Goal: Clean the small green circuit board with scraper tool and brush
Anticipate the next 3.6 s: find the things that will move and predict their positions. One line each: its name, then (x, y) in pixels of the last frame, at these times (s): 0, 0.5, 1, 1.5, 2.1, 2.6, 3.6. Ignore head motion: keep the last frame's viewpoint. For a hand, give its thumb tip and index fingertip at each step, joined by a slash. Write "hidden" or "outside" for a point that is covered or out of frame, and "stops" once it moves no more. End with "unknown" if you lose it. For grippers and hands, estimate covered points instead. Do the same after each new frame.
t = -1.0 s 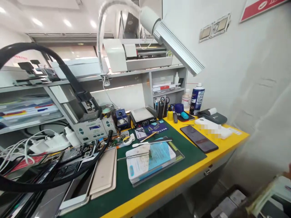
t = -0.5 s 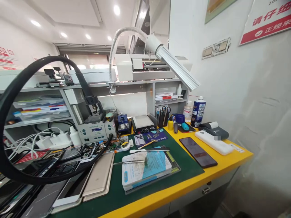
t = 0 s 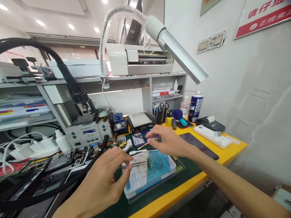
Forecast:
white toothbrush: (148, 151) (148, 140) (154, 140) (155, 147) (158, 149) (166, 132) (162, 131)
thin metal scraper tool: (133, 165) (136, 171) (110, 158) hidden hidden hidden (122, 170)
small green circuit board: hidden hidden (122, 146) (127, 147) (124, 154) (118, 153) hidden
left hand: (131, 168)/(133, 165) (134, 163)/(138, 164) (121, 149)/(121, 151) (125, 151)/(125, 150) (121, 149)/(125, 159) (116, 147)/(120, 163) (118, 151)/(122, 164)
right hand: (146, 146)/(146, 143) (144, 139)/(143, 142) (146, 130)/(147, 135) (145, 134)/(146, 138) (148, 139)/(140, 134) (152, 131)/(147, 129) (145, 126)/(142, 130)

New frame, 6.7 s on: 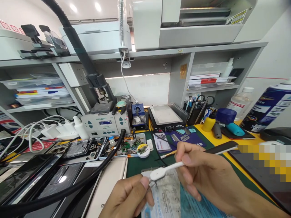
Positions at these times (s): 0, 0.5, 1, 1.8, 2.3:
left hand: (153, 173)/(152, 207) (154, 177)/(152, 200) unknown

